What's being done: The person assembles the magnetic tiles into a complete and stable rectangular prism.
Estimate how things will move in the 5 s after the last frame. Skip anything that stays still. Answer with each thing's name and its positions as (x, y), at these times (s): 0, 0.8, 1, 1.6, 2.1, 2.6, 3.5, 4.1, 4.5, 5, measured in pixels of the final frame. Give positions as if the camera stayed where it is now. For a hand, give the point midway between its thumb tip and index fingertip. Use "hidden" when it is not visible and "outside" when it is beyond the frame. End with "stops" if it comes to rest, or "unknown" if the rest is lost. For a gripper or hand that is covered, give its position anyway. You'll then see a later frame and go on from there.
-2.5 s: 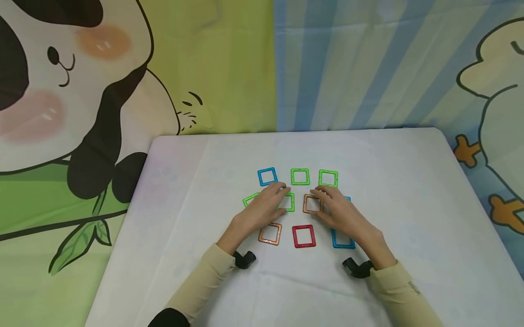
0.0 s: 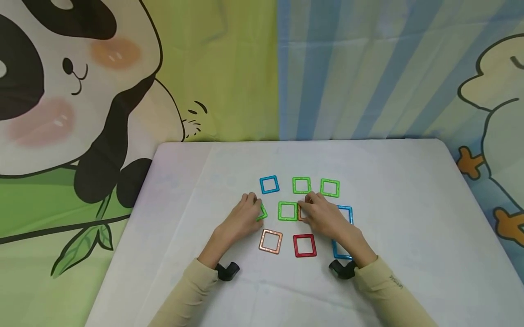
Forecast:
green square magnetic tile: (258, 211) (263, 209) (264, 209) (266, 207) (270, 205) stops
left hand: (259, 212) (262, 208) (263, 208) (268, 206) (269, 205) (272, 198) stops
right hand: (298, 213) (298, 213) (297, 213) (297, 212) (293, 210) (292, 210) (298, 216) (301, 239) stops

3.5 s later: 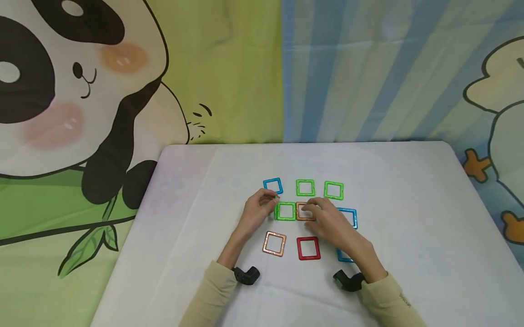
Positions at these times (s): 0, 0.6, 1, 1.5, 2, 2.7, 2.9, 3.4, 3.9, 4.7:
red square magnetic tile: (309, 248) (309, 248) (308, 248) (307, 248) (305, 240) (297, 226) (294, 223) (288, 218) (285, 218) (284, 219)
right hand: (302, 218) (304, 241) (303, 242) (302, 240) (300, 233) (293, 223) (291, 221) (284, 218) (280, 218) (285, 221)

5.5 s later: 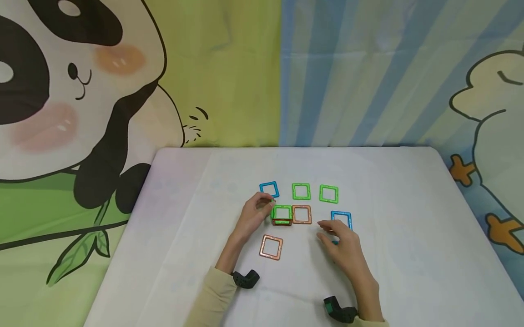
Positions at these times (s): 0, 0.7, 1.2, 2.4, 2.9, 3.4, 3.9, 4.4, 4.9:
blue square magnetic tile: (344, 252) (344, 252) (342, 256) (329, 244) (321, 234) (315, 226) (307, 223) stops
right hand: (318, 231) (343, 245) (344, 250) (329, 238) (321, 231) (313, 225) (305, 222) (301, 222) (300, 223)

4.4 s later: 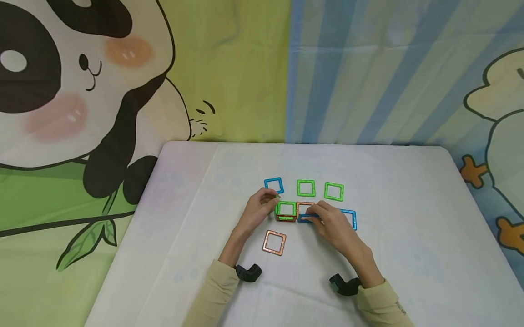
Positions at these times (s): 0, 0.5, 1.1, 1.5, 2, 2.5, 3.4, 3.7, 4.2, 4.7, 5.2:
blue square magnetic tile: (346, 220) (346, 220) (346, 220) (346, 220) (345, 217) (336, 215) (320, 210) stops
right hand: (306, 219) (304, 220) (315, 219) (340, 218) (338, 215) (333, 215) (319, 210) (317, 210) stops

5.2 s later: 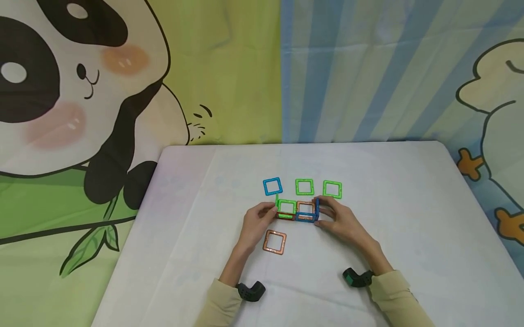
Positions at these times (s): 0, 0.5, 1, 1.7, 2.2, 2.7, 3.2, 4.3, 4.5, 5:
green square magnetic tile: (287, 209) (292, 208) (299, 209) stops
orange square magnetic tile: (306, 211) (309, 217) (306, 226) (302, 229) stops
green square magnetic tile: (277, 204) (283, 199) (295, 196) stops
blue square magnetic tile: (306, 217) (303, 224) (297, 228) (292, 229) stops
blue square magnetic tile: (317, 210) (318, 221) (311, 234) (304, 239) stops
green square magnetic tile: (332, 189) (332, 189) (332, 189) (332, 189) (332, 189) (331, 189) (323, 201) (308, 206) stops
left hand: (275, 207) (276, 203) (284, 195) stops
right hand: (314, 212) (317, 223) (315, 239) (318, 231) (331, 194) (328, 189) (321, 201) (306, 206) (310, 203) (305, 187)

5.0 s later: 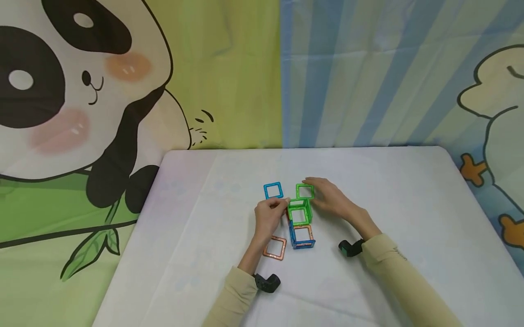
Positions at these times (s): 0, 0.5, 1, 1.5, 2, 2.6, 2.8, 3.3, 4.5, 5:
orange square magnetic tile: (302, 234) (302, 234) (302, 234) (302, 234) (302, 234) (302, 234) (302, 234) (302, 234) (309, 225) (308, 218)
green square magnetic tile: (297, 203) (297, 203) (297, 203) (297, 203) (297, 203) (297, 203) (297, 203) (297, 203) (287, 205) (280, 210)
blue square magnetic tile: (292, 234) (292, 234) (292, 234) (292, 234) (292, 234) (292, 234) (292, 234) (292, 234) (302, 232) (306, 226)
blue square magnetic tile: (304, 244) (304, 244) (304, 244) (304, 244) (304, 244) (304, 244) (304, 244) (304, 244) (318, 231) (318, 218)
green square magnetic tile: (309, 211) (309, 211) (309, 211) (309, 211) (309, 211) (309, 211) (309, 211) (309, 211) (300, 205) (291, 205)
green square magnetic tile: (305, 192) (305, 192) (308, 193) (319, 199) (323, 217) (318, 228) (315, 229) (314, 229) (317, 216) (311, 206)
left hand: (287, 201) (287, 201) (287, 201) (287, 200) (287, 200) (288, 200) (287, 201) (287, 201) (279, 206) (277, 214)
right hand: (306, 191) (304, 191) (308, 194) (317, 200) (322, 217) (317, 232) (315, 233) (315, 233) (321, 220) (317, 208)

